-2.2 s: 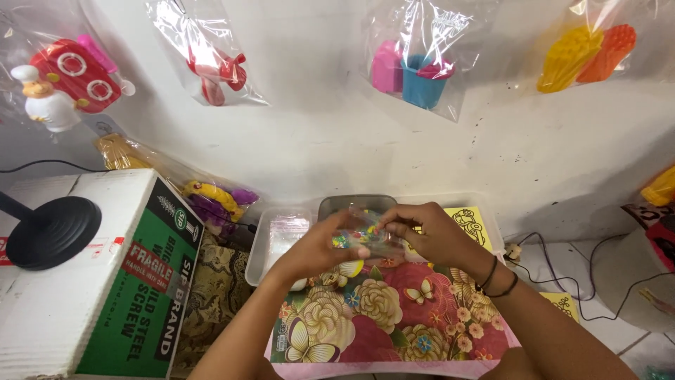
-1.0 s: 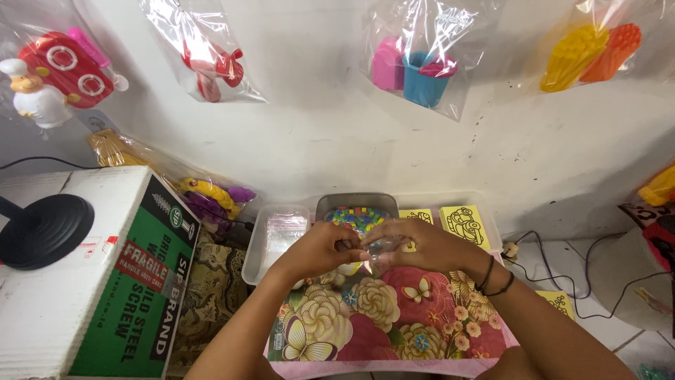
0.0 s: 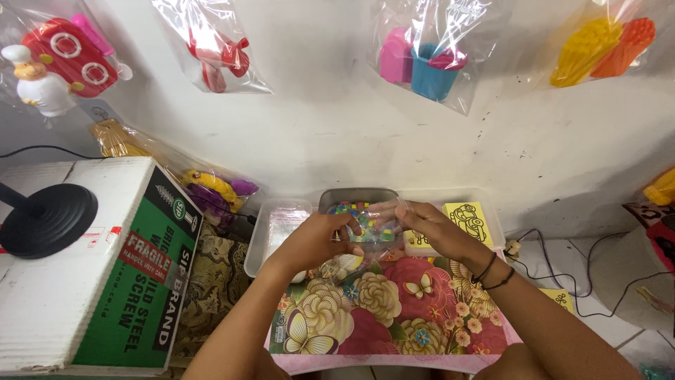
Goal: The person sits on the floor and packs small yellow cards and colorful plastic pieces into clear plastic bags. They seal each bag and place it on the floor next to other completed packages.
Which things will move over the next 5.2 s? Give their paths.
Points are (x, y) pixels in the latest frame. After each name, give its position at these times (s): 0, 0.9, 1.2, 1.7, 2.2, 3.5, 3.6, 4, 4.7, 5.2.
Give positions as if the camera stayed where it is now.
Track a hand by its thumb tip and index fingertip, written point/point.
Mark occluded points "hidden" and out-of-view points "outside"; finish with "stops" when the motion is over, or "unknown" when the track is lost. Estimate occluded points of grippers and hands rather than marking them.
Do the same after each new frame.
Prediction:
clear plastic bag: (371, 232) (369, 226) (371, 225) (369, 226) (368, 225) (361, 223) (361, 223) (364, 223) (364, 226) (368, 227)
yellow card with tank drawing: (418, 234) (418, 234) (418, 234) (431, 226) (431, 205) hidden hidden hidden hidden (388, 253)
left hand: (358, 253)/(355, 237) (348, 241)/(342, 234) (348, 242)/(342, 237) (349, 242)/(342, 237) (346, 242)/(340, 235) (349, 236)/(348, 228) (348, 239)/(349, 229) (349, 236)/(349, 228) (352, 239)/(351, 230) (355, 239)/(353, 232)
right hand: (397, 204)/(371, 206) (427, 233)/(424, 222) (414, 244)/(419, 230) (425, 227)/(434, 203) (435, 207)/(440, 198) (443, 186)/(434, 173) (443, 187)/(434, 175) (441, 188)/(431, 178) (432, 193)/(422, 184) (418, 198)/(408, 187)

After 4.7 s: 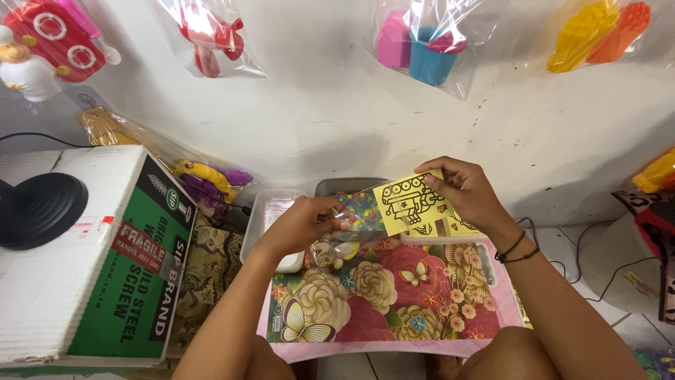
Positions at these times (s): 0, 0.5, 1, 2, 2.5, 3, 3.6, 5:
yellow card with tank drawing: (412, 202) (400, 208) (375, 218) (368, 212) (365, 213) (365, 214) (359, 225) (354, 225)
left hand: (346, 226)/(346, 217) (350, 226)/(348, 219) (349, 221)/(343, 225) stops
right hand: (426, 179)/(416, 170) (412, 184)/(402, 174) (389, 198)/(379, 178) (393, 198)/(391, 179) (400, 192)/(392, 176) (395, 198)/(389, 182) (390, 207)/(379, 193) (392, 200)/(388, 200)

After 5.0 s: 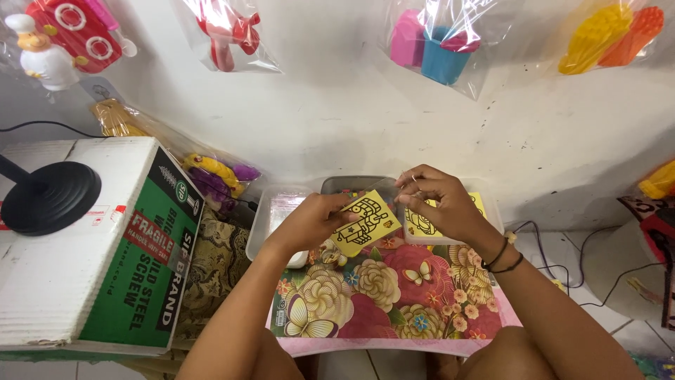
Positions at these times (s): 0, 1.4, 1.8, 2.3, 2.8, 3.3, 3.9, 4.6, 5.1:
clear plastic bag: (368, 220) (359, 221) (338, 206) (338, 210) (339, 213) (339, 215) (341, 219) (352, 236) (356, 242)
yellow card with tank drawing: (364, 223) (353, 226) (331, 212) (330, 216) (331, 219) (330, 220) (329, 224) (343, 241) (349, 245)
bunch of small colorful plastic pieces: hidden hidden hidden hidden hidden hidden (388, 193) (365, 220) (348, 232)
left hand: (355, 216)/(348, 223) (342, 219)/(350, 208) (317, 210)/(323, 203) (315, 213)/(323, 206) (316, 217)/(324, 210) (316, 218)/(323, 210) (319, 226)/(322, 216) (333, 241)/(339, 225) (340, 244)/(347, 228)
right hand: (403, 199)/(399, 199) (404, 189)/(386, 223) (391, 197)/(380, 179) (370, 225)/(387, 237) (369, 226)/(393, 237) (367, 225)/(391, 236) (392, 199)/(386, 181) (380, 218)/(371, 180) (362, 233)/(358, 205)

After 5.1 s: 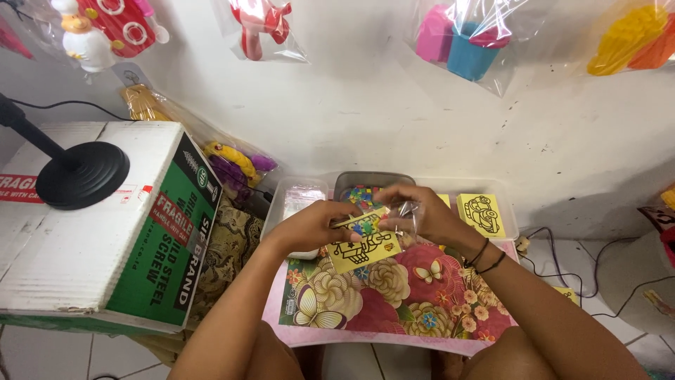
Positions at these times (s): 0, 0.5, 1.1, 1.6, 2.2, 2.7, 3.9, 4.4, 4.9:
clear plastic bag: (371, 236) (377, 236) (375, 237) (342, 183) (348, 199) stops
yellow card with tank drawing: (364, 240) (367, 238) (369, 238) (337, 190) (340, 203) stops
bunch of small colorful plastic pieces: (364, 227) (367, 223) (350, 222) (313, 183) (326, 195) stops
left hand: (356, 238)/(363, 222) (356, 230)/(358, 217) (355, 235)/(360, 218) (321, 191)/(321, 181) (326, 205)/(330, 190) stops
right hand: (378, 229)/(375, 200) (380, 221)/(382, 220) (373, 223)/(392, 226) (380, 221)/(375, 221) (353, 254)/(346, 245) (360, 232)/(357, 236) (381, 262)/(379, 259) (385, 262)/(387, 262) (391, 267)/(386, 264)

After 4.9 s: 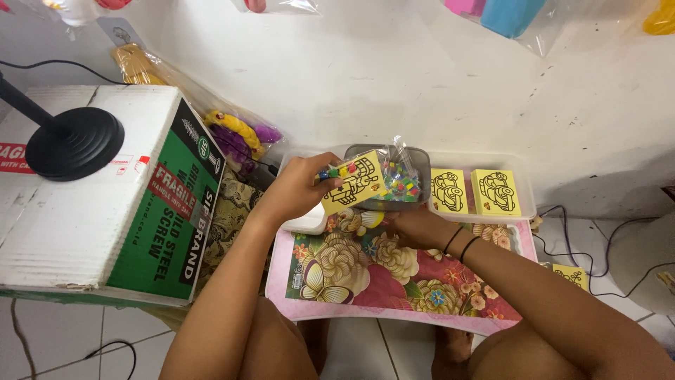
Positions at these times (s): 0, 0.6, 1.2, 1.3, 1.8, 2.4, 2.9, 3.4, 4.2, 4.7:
clear plastic bag: (361, 177) (361, 180) (362, 180) (361, 180) (378, 198) (403, 215) (407, 220) (403, 191) (393, 194) (396, 196)
yellow card with tank drawing: (353, 182) (354, 184) (354, 184) (353, 185) (368, 203) (399, 220) (403, 224) (398, 198) (392, 203) (393, 204)
bunch of small colorful plastic pieces: (339, 171) (338, 174) (338, 175) (337, 175) (350, 186) (380, 201) (384, 207) (375, 184) (382, 203) (382, 202)
left hand: (337, 182)/(341, 165) (338, 183)/(342, 167) (338, 185)/(342, 168) (337, 186)/(341, 169) (350, 197)/(353, 187) (383, 214)/(387, 203) (386, 218)/(387, 209) (378, 197)/(375, 190) (397, 204)/(392, 182) (407, 214)/(394, 183)
right hand: (401, 245)/(395, 241) (396, 234)/(396, 234) (390, 227)/(390, 231) (399, 220)/(393, 223) (442, 183)/(438, 172) (426, 214)/(426, 210) (419, 220)/(413, 213) (472, 145)/(442, 165) (429, 185)/(422, 144) (421, 187)/(418, 146)

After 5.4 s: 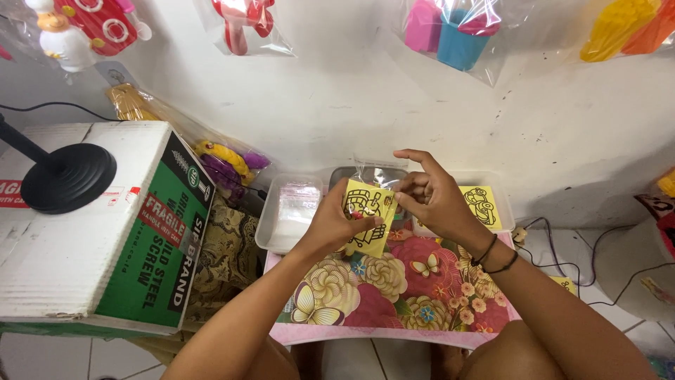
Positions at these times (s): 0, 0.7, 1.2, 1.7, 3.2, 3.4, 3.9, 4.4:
clear plastic bag: (370, 209) (373, 210) (370, 225) (373, 215) (367, 200) (367, 201) (379, 190) (376, 198)
yellow card with tank drawing: (368, 217) (373, 220) (371, 238) (373, 224) (366, 214) (365, 213) (379, 205) (377, 204)
bunch of small colorful plastic pieces: (359, 217) (361, 227) (362, 251) (362, 234) hidden hidden (367, 218) (367, 217)
left hand: (385, 224)/(370, 196) (361, 188)/(357, 181) (349, 187)/(344, 185) (358, 212)/(358, 205) (376, 213)/(351, 160) (375, 212)/(350, 160) (343, 179)/(327, 148) (346, 184)/(347, 165)
right hand: (402, 197)/(398, 153) (402, 201)/(394, 160) (398, 212)/(388, 161) (403, 199)/(400, 147) (389, 213)/(397, 141) (390, 208)/(399, 139) (406, 194)/(399, 153) (406, 190)/(398, 162)

